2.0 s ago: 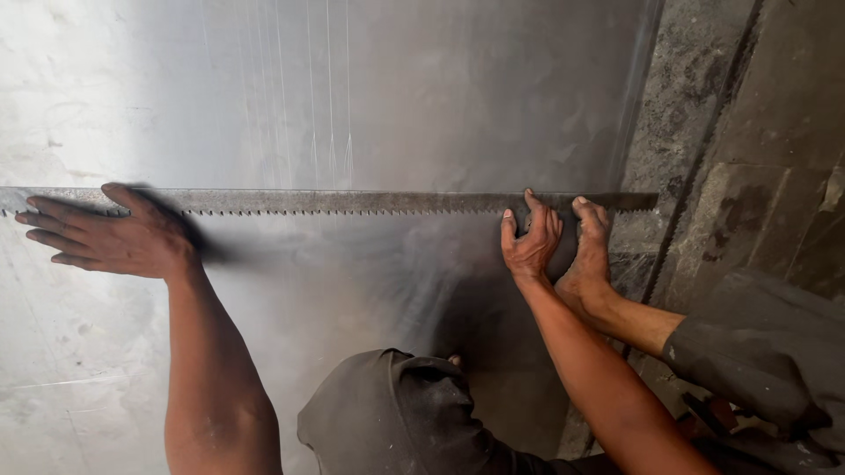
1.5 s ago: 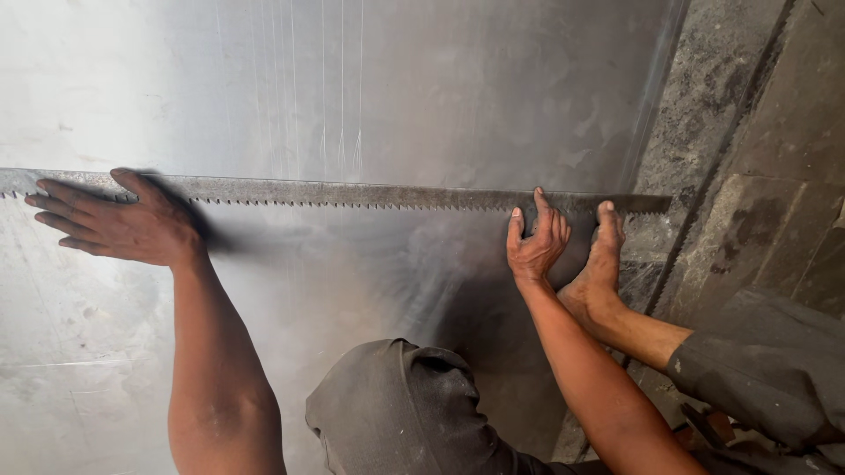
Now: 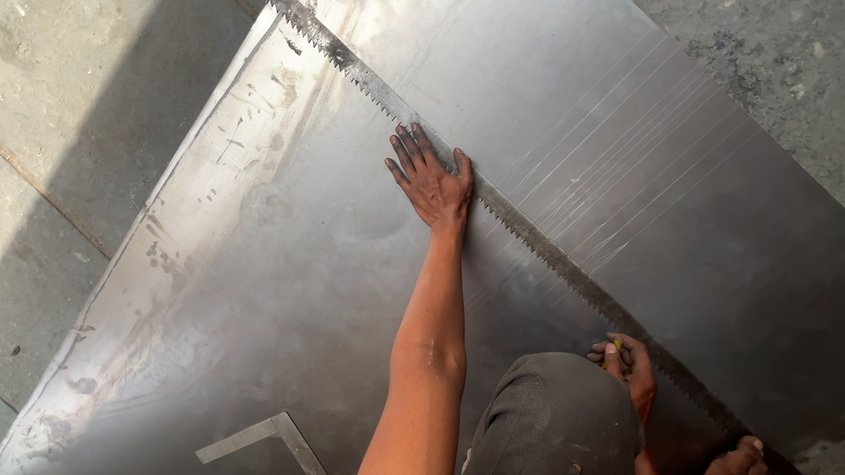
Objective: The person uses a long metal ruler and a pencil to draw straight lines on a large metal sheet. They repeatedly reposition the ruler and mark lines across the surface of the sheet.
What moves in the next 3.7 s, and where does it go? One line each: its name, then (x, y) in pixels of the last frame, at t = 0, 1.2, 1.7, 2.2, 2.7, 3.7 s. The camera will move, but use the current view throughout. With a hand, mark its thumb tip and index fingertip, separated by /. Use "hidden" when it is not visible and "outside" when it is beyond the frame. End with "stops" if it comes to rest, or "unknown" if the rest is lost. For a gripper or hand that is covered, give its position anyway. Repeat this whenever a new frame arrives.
long toothed saw blade ruler: (491, 198) (521, 240) (517, 239) (488, 200) (487, 189) (483, 188)
yellow marking pencil: (618, 346) (654, 390) (651, 393) (699, 379) (494, 80) (446, 43)
left hand: (456, 153)/(410, 127) (426, 141)/(382, 120) (428, 141)/(386, 119) (453, 150)/(405, 122) (457, 149)/(412, 120) (463, 155)/(418, 128)
right hand: (612, 351)/(613, 341) (647, 368)/(680, 366) (641, 369)/(672, 367) (679, 346)/(698, 344) (508, 79)/(511, 69) (456, 56)/(457, 44)

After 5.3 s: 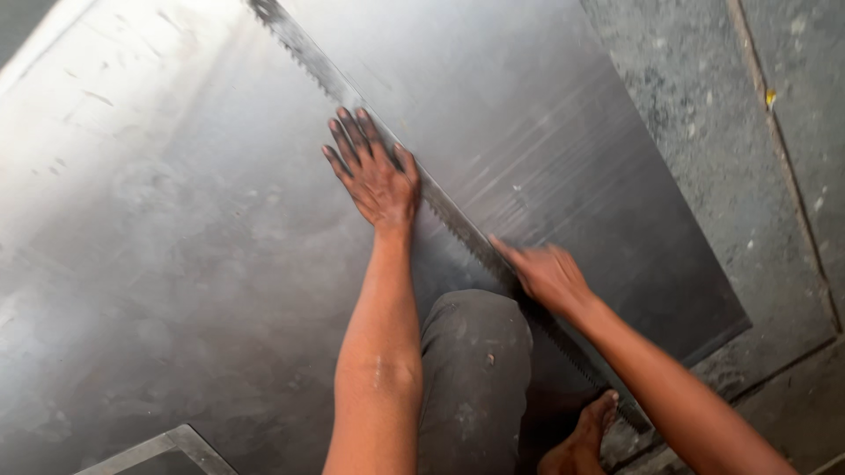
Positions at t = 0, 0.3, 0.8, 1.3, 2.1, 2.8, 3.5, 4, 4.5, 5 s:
long toothed saw blade ruler: (436, 201) (434, 204) (435, 215) (435, 225) (451, 203) (451, 201) (455, 206) stops
yellow marking pencil: (495, 243) (555, 301) (648, 391) (585, 294) outside outside (312, 3) (341, 33) (361, 64) (502, 147)
right hand: (525, 264)/(495, 238) (513, 245)/(479, 222) (668, 424)/(654, 391) (670, 454)/(661, 424) (397, 6)/outside outside (318, 7)/(312, 1) (346, 38)/(340, 30) (364, 70)/(362, 62) (498, 157)/(501, 149)

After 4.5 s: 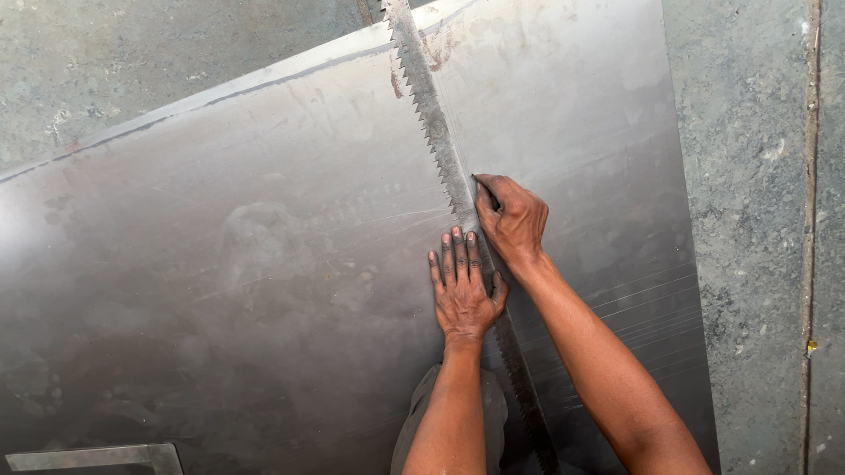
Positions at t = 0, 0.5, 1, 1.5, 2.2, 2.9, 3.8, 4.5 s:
long toothed saw blade ruler: (504, 327) (502, 326) (499, 328) (388, 354) (322, 379) (363, 357) (366, 335) (376, 384)
yellow marking pencil: (478, 182) (566, 292) (528, 439) (428, 466) outside outside outside outside
left hand: (496, 272)/(469, 234) (492, 274)/(465, 234) (496, 276)/(465, 233) (372, 321)/(336, 280) (318, 339)/(277, 297) (355, 321)/(332, 276) (354, 296)/(321, 259) (338, 276)/(305, 236)
right hand: (479, 188)/(479, 181) (560, 300)/(563, 292) (518, 421)/(547, 429) (419, 457)/(452, 440) outside outside outside outside

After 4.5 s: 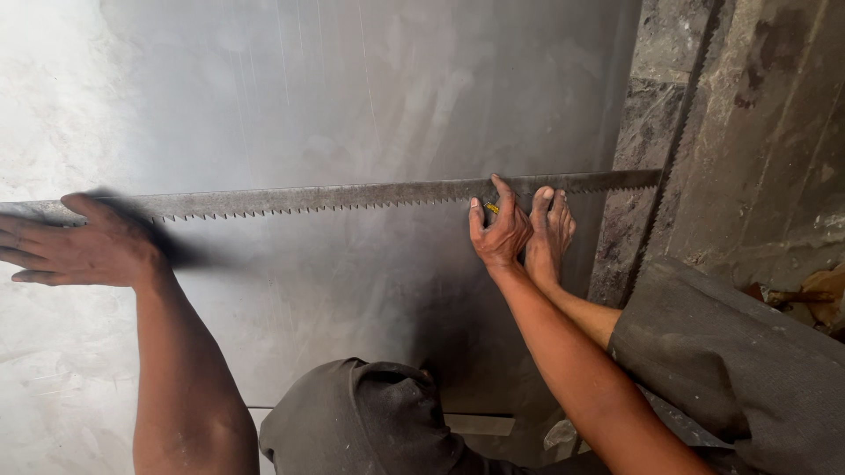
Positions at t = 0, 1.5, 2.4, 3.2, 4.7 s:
long toothed saw blade ruler: (244, 202) (198, 194) (200, 188) (214, 183) (77, 186)
yellow marking pencil: (491, 207) (159, 113) outside hidden (701, 165)
left hand: (57, 197)/outside (79, 194)/outside (100, 192)/(31, 199) (96, 193)/(27, 195) unknown
right hand: (476, 201)/(498, 175) (167, 110)/(168, 100) outside (325, 161)/(267, 164) (729, 180)/(711, 155)

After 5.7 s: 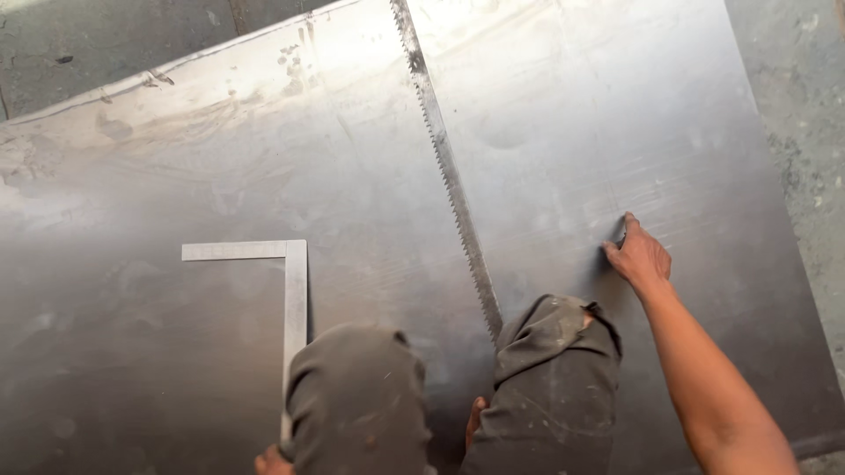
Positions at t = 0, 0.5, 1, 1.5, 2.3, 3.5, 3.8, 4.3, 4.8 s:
L-shaped steel square: (296, 303) (369, 75) (452, 31) (458, 38) (464, 27) (240, 171) (424, 250) (528, 306) (526, 298)
left hand: (310, 431)/(274, 438) (303, 184)/(258, 179) (362, 74)/(338, 53) (365, 84)/(341, 66) (372, 80)/(348, 59) (108, 309)/(68, 304) (322, 323)/(301, 305) (432, 350)/(416, 331) (426, 336)/(410, 316)
right hand: (602, 249)/(634, 213) (596, 241)/(664, 200) (601, 259)/(666, 218) (603, 259)/(667, 220) (605, 256)/(672, 215) (607, 297)/(639, 284) outside outside outside

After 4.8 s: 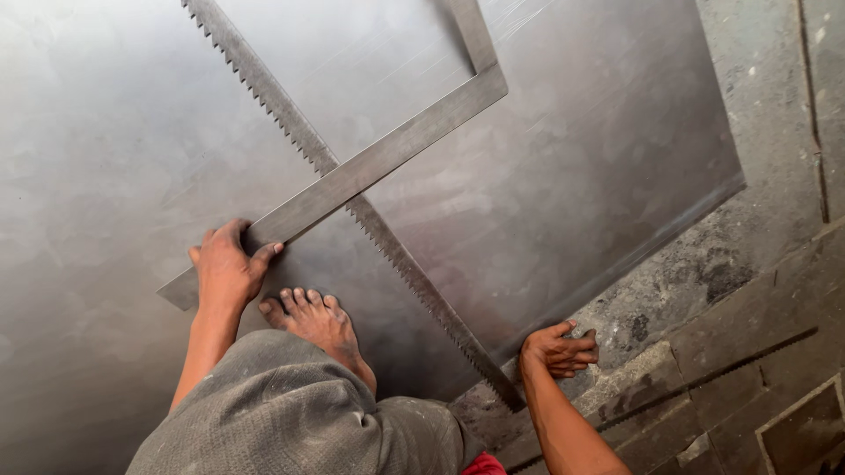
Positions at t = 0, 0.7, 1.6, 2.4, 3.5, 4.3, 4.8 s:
L-shaped steel square: (389, 150) (401, 145) (399, 145) (403, 138) (410, 138) (398, 145) (269, 39)
left hand: (280, 246)/(251, 228) (289, 240)/(262, 222) (290, 240)/(262, 221) (291, 243)/(262, 222) (297, 235)/(272, 217) (290, 243)/(258, 223) (275, 215)/(233, 215)
right hand: (578, 317)/(591, 333) (579, 319)/(594, 331) (581, 318)/(595, 334) (576, 319)/(591, 333) (577, 316)/(594, 332) (567, 316)/(594, 332) (562, 161)/(558, 156)

